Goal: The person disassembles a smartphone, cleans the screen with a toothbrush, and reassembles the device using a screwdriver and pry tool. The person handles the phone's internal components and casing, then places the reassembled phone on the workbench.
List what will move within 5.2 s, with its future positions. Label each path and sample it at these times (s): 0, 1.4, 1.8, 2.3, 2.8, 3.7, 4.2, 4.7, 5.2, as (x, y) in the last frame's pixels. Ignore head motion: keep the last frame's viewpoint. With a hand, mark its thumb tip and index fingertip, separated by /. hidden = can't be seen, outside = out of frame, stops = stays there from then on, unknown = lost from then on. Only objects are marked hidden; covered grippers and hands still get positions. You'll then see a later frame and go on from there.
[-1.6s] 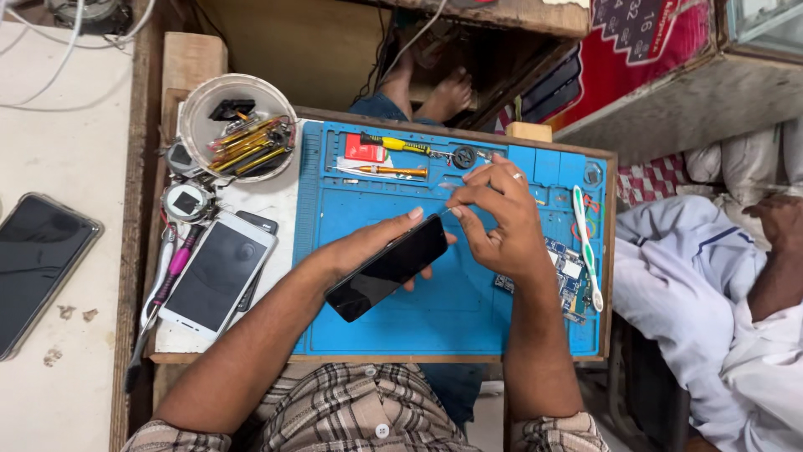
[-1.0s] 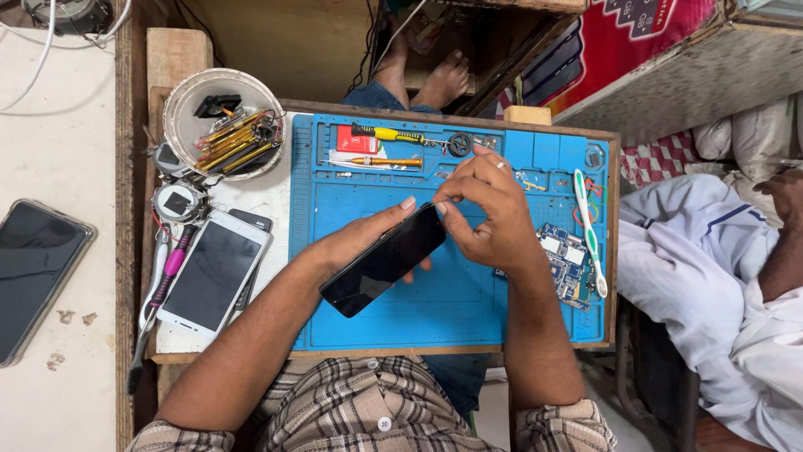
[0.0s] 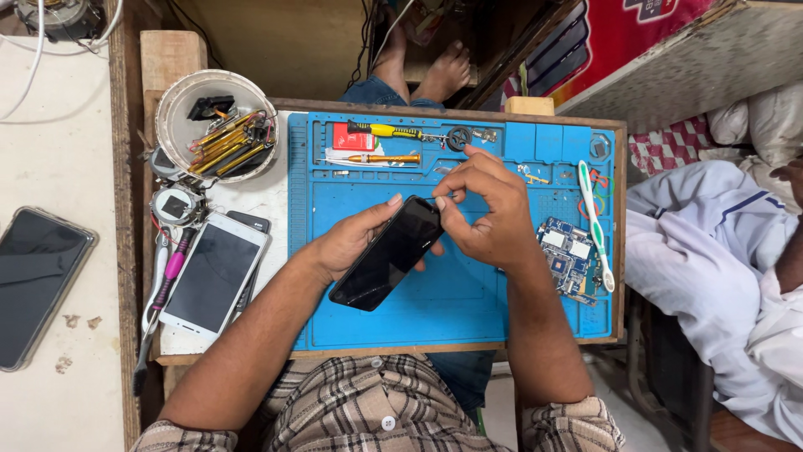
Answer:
black smartphone with cracked screen: (386, 254) (366, 223) (391, 223) (366, 218) (375, 224) (374, 217) (373, 212) (371, 207) (363, 204)
green and white toothbrush: (596, 227) (596, 227) (596, 227) (586, 217) (578, 209) (473, 211) (398, 211) (376, 202) (362, 245)
left hand: (394, 195)/(436, 223) (328, 154)/(408, 165) (355, 162)/(424, 162) (318, 162)/(387, 155) (331, 164)/(399, 159) (318, 160)/(396, 148) (319, 161)/(393, 145) (319, 159)/(391, 138) (307, 145)/(387, 139)
right hand: (444, 200)/(441, 193) (476, 156)/(477, 147) (473, 188)/(475, 176) (537, 180)/(547, 167) (575, 220)/(588, 217) (474, 236)/(482, 214) (415, 231)/(418, 191) (408, 225)/(405, 193) (408, 256)/(389, 235)

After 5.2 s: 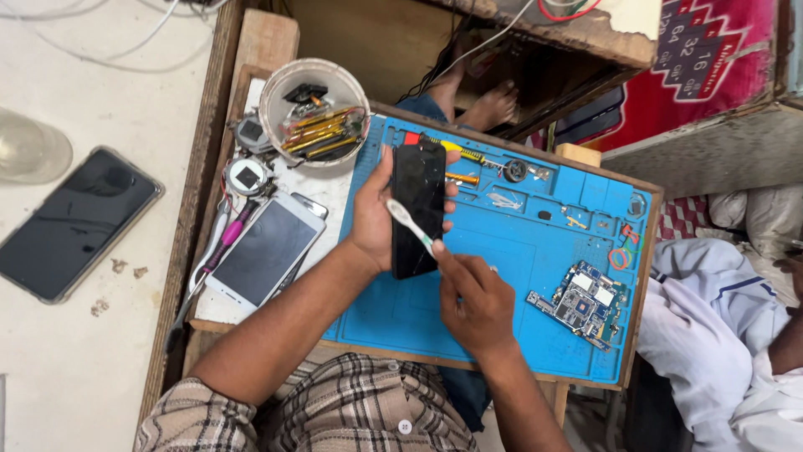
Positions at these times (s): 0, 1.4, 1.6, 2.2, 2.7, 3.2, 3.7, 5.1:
black smartphone with cracked screen: (418, 210) (418, 185) (424, 204) (440, 234) (441, 246) (426, 224) (447, 259) (430, 237)
green and white toothbrush: (429, 245) (444, 292) (488, 299) (524, 262) (517, 242) (523, 247) (528, 252) (495, 335)
left hand: (381, 146)/(452, 156) (360, 126)/(446, 129) (369, 132)/(458, 137) (402, 154)/(485, 177) (452, 198)/(473, 206) (413, 157)/(447, 175) (455, 198)/(474, 215) (427, 176)/(451, 189)
right hand: (447, 266)/(437, 242) (458, 301)/(457, 291) (483, 306)/(487, 290) (513, 273)/(528, 248) (508, 255)/(520, 229) (472, 302)/(469, 285) (521, 268)/(535, 243) (503, 339)/(499, 322)

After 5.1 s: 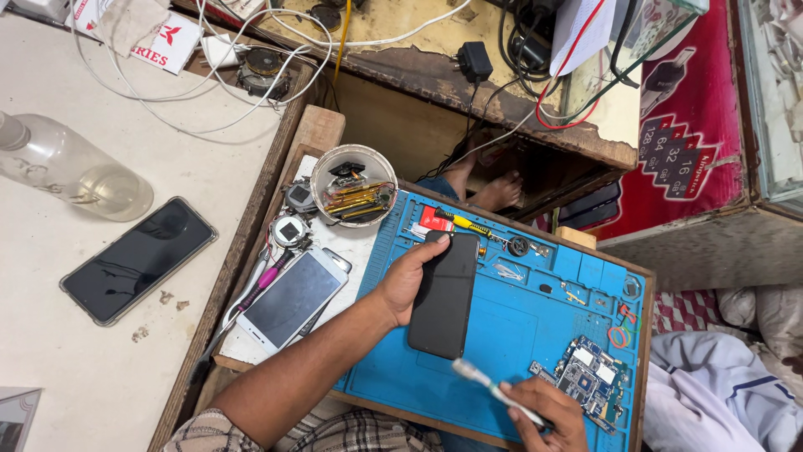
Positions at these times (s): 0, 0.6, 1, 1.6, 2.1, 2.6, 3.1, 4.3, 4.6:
black smartphone with cracked screen: (443, 295) (450, 307) (449, 298) (437, 280) (435, 276) (435, 275) (444, 285) (459, 311) (459, 305)
green and white toothbrush: (502, 394) (526, 297) (508, 321) (502, 378) (498, 372) (457, 378) (519, 379) (510, 356) (512, 344)
left hand: (443, 241)/(462, 254) (453, 254)/(471, 270) (450, 245)/(468, 258) (423, 232)/(446, 243) (415, 231)/(440, 234) (412, 231)/(433, 234) (432, 245)/(450, 242) (472, 288)/(480, 285) (470, 281)/(478, 283)
right hand: (510, 406)/(506, 387) (528, 319)/(537, 296) (517, 340)/(519, 318) (507, 393)/(511, 375) (504, 387)/(505, 372) (470, 393)/(464, 377) (518, 390)/(525, 376) (495, 369)/(498, 342) (500, 363)/(505, 339)

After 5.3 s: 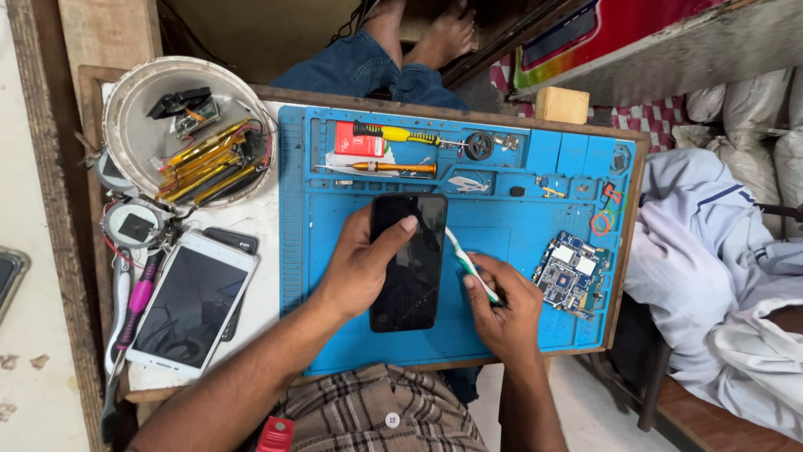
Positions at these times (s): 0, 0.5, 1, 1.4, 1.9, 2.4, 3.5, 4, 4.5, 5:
black smartphone with cracked screen: (406, 262) (405, 246) (386, 270) (381, 273) (411, 303) (418, 298) (417, 312) (382, 248) (387, 298) (404, 314)
green and white toothbrush: (470, 266) (591, 181) (556, 186) (558, 186) (555, 195) (575, 184) (481, 322) stops
pink and black screwdriver: (139, 298) (139, 298) (139, 298) (139, 298) (139, 298) (139, 298) hidden hidden hidden (241, 265)
left hand: (410, 224)/(417, 230) (413, 222)/(417, 200) (377, 211)/(410, 179) (381, 233)/(435, 206) (412, 246)/(461, 238) (408, 249)/(458, 243) (419, 260)/(436, 220) (390, 242)/(410, 205) (398, 279)/(421, 258) (423, 270)/(428, 234)
right hand: (466, 272)/(473, 253) (597, 202)/(606, 191) (582, 184)/(577, 179) (584, 190)/(581, 183) (579, 209)/(577, 201) (585, 202)/(593, 192) (64, 418)/(31, 415) (85, 433)/(23, 450) (147, 391)/(103, 386) (157, 379)/(109, 415)

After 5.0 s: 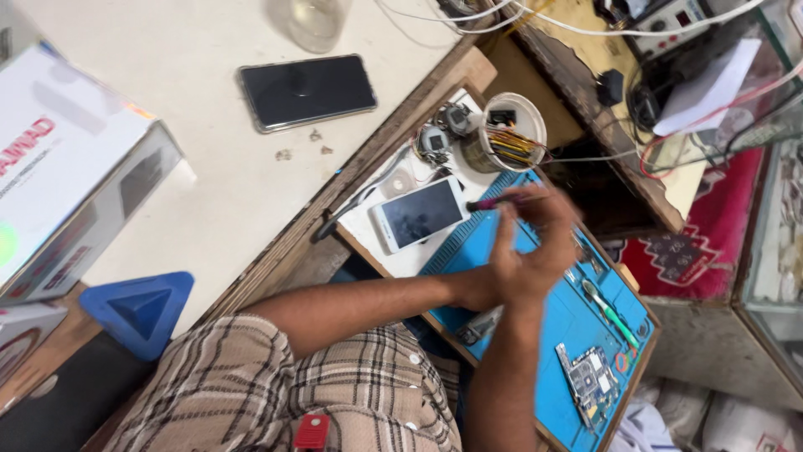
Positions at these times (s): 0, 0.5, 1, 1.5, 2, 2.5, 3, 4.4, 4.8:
black smartphone with cracked screen: (482, 324) (493, 293) (539, 255) hidden hidden hidden (524, 275) (502, 299) (502, 300)
pink and black screwdriver: (502, 200) (425, 178) (344, 156) (290, 35) outside hidden hidden hidden hidden
left hand: (538, 287)/(529, 282) (535, 266)/(541, 266) (552, 253)/(540, 251) (544, 188)/(531, 198) (525, 155)/(513, 167) (525, 184)/(515, 191) (535, 273)/(543, 270) (541, 285)/(539, 285) (541, 285)/(538, 285)
right hand: (505, 197)/(530, 183) (527, 65)/(558, 20) (308, 172)/(289, 99) outside outside outside (419, 251)/(412, 187) (566, 219)/(568, 206) (544, 208)/(542, 203)

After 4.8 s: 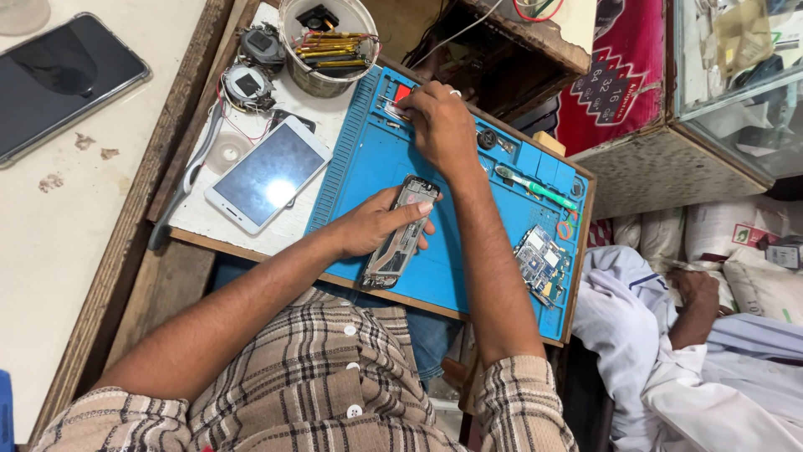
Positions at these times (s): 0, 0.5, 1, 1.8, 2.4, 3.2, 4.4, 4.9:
black smartphone with cracked screen: (400, 234) (399, 234) (399, 234) (401, 235) (400, 236) (400, 208) (389, 209) (397, 218)
pink and black screwdriver: hidden hidden (443, 125) (424, 123) stops
left hand: (426, 202)/(436, 200) (425, 203)/(433, 200) (426, 203)/(435, 201) (424, 202)/(436, 201) (426, 205)/(437, 203) (389, 155)/(424, 164) (350, 138)/(423, 166) (372, 149)/(434, 179)
right hand: (410, 115)/(404, 110) (415, 118)/(401, 108) (446, 125)/(430, 101) (452, 142)/(457, 127) (461, 139)/(462, 129) (421, 276)/(443, 268) (109, 262)/(117, 259) (173, 243)/(172, 236)

